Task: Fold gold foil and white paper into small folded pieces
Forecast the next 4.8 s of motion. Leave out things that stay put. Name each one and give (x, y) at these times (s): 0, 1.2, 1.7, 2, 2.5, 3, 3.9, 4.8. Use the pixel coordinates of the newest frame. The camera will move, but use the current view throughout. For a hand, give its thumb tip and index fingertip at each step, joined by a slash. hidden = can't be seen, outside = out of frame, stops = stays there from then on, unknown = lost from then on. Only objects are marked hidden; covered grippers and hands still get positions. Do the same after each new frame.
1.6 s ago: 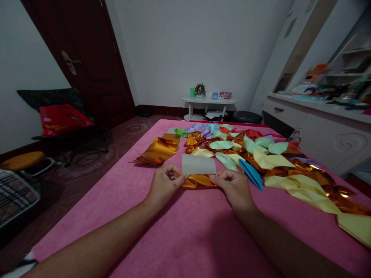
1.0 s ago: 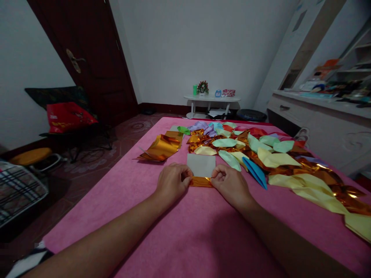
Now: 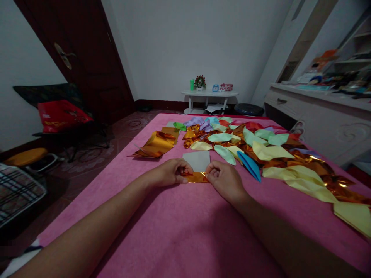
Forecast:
gold foil sheet with white backing: (198, 166) (199, 168) (201, 165) (202, 166) (192, 155) (209, 167) (207, 174) (208, 175)
left hand: (187, 182)/(192, 175) (198, 190)/(192, 175) (204, 184)/(199, 184) (200, 180)/(197, 182) (181, 161)/(180, 163) (187, 160)/(191, 162) (198, 170)/(199, 158) (193, 164)/(191, 154)
right hand: (211, 176)/(207, 175) (211, 185)/(213, 192) (207, 179)/(205, 180) (208, 177)/(207, 182) (213, 176)/(217, 187) (227, 157)/(219, 171) (232, 153)/(220, 158) (218, 163)/(218, 167)

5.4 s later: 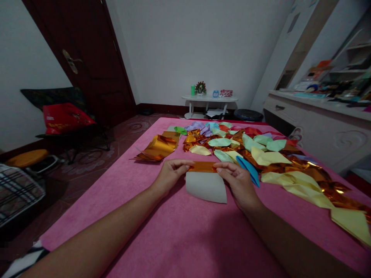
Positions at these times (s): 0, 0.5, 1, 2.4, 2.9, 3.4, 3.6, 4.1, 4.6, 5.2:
gold foil sheet with white backing: (206, 181) (206, 178) (206, 179) (201, 187) (202, 189) (203, 191) (203, 199) (204, 202) (202, 194) (198, 176)
left hand: (193, 166)/(195, 164) (197, 172)/(196, 161) (196, 169)/(196, 162) (198, 174)/(198, 165) (205, 180)/(199, 154) (198, 170)/(196, 174) (201, 174)/(199, 178) (201, 174)/(192, 180) (195, 167)/(181, 176) (192, 163)/(188, 171)
right hand: (217, 168)/(215, 165) (217, 169)/(215, 165) (216, 169)/(216, 159) (208, 177)/(206, 171) (206, 177)/(209, 160) (207, 179)/(208, 170) (203, 179)/(203, 180) (207, 177)/(209, 185) (211, 172)/(217, 181) (205, 180)/(208, 158)

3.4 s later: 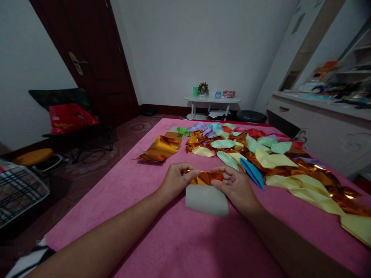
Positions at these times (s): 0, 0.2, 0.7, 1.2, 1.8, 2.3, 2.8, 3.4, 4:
gold foil sheet with white backing: (206, 193) (206, 201) (207, 204) (206, 196) (201, 177) (204, 180) (214, 166) (212, 172) (209, 170)
left hand: (201, 171)/(199, 176) (204, 176)/(202, 180) (204, 176)/(195, 182) (198, 168)/(184, 177) (196, 164)/(191, 172) (191, 161)/(187, 174) (197, 166)/(202, 167) (199, 170)/(197, 169) (198, 166)/(191, 176)
right hand: (211, 181)/(211, 172) (207, 181)/(207, 182) (210, 179)/(212, 187) (215, 174)/(221, 183) (209, 181)/(212, 160) (215, 177)/(206, 170) (220, 167)/(218, 172) (218, 171)/(218, 170) (225, 166)/(223, 159)

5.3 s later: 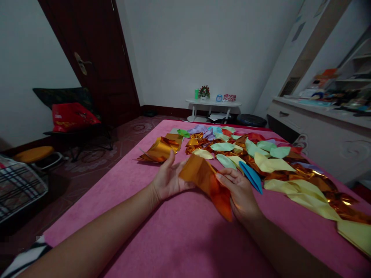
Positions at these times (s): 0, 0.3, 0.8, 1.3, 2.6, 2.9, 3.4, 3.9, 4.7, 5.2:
gold foil sheet with white backing: (206, 182) (209, 180) (196, 187) (204, 183) (204, 183) (206, 181) (207, 180) (205, 180) (205, 181) (207, 183)
left hand: (176, 150)/(199, 160) (199, 170)/(206, 164) (199, 174)/(200, 168) (198, 173)/(203, 171) (204, 181)/(202, 174) (203, 179)/(203, 174) (205, 181)/(205, 170) (200, 172)/(201, 175) (201, 177)/(200, 177) (202, 178)/(200, 179)
right hand: (216, 174)/(219, 173) (221, 173)/(227, 175) (211, 180)/(211, 167) (220, 174)/(219, 171) (211, 179)/(209, 171) (213, 177)/(211, 175) (215, 178)/(213, 176) (218, 175)/(220, 173) (217, 174)/(221, 174) (217, 175)/(217, 168)

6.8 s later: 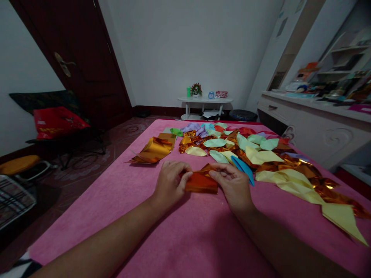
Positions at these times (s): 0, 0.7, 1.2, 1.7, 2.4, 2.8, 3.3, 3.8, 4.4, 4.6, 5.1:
gold foil sheet with white backing: (201, 181) (200, 178) (202, 180) (199, 182) (203, 189) (203, 190) (203, 187) (202, 185) (203, 187) (203, 188) (201, 189)
left hand: (191, 172)/(191, 175) (194, 172)/(195, 174) (196, 176)/(198, 177) (194, 173)/(194, 167) (201, 181)/(204, 178) (201, 182)/(205, 177) (196, 176)/(194, 177) (194, 170)/(192, 172) (193, 170)/(194, 169) (195, 174)/(197, 174) (196, 177)/(194, 180)
right hand: (209, 171)/(210, 166) (210, 170)/(212, 169) (212, 171)/(214, 171) (212, 170)/(212, 174) (207, 175)/(206, 178) (205, 176)/(204, 178) (207, 174)/(206, 176) (208, 173)/(208, 174) (208, 174)/(207, 176) (208, 175)/(207, 178) (205, 178)/(203, 182)

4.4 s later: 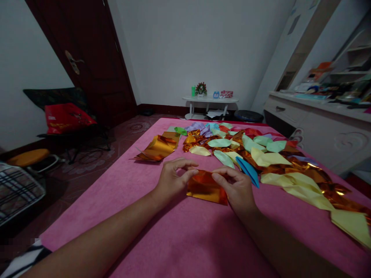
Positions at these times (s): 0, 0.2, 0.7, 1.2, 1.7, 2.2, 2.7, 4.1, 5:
gold foil sheet with white backing: (207, 186) (207, 188) (205, 189) (205, 188) (204, 187) (202, 185) (202, 180) (214, 169) (204, 164)
left hand: (197, 169)/(199, 168) (200, 173)/(201, 174) (201, 176)/(198, 180) (201, 177)/(205, 180) (198, 174)/(200, 178) (198, 172)/(193, 176) (196, 169)/(186, 175) (210, 175)/(205, 187) (200, 168)/(194, 177)
right hand: (212, 173)/(212, 176) (212, 175)/(211, 177) (209, 177)/(207, 181) (209, 178)/(207, 183) (213, 175)/(210, 181) (214, 173)/(213, 178) (215, 172)/(214, 176) (211, 172)/(209, 186) (217, 168)/(219, 158)

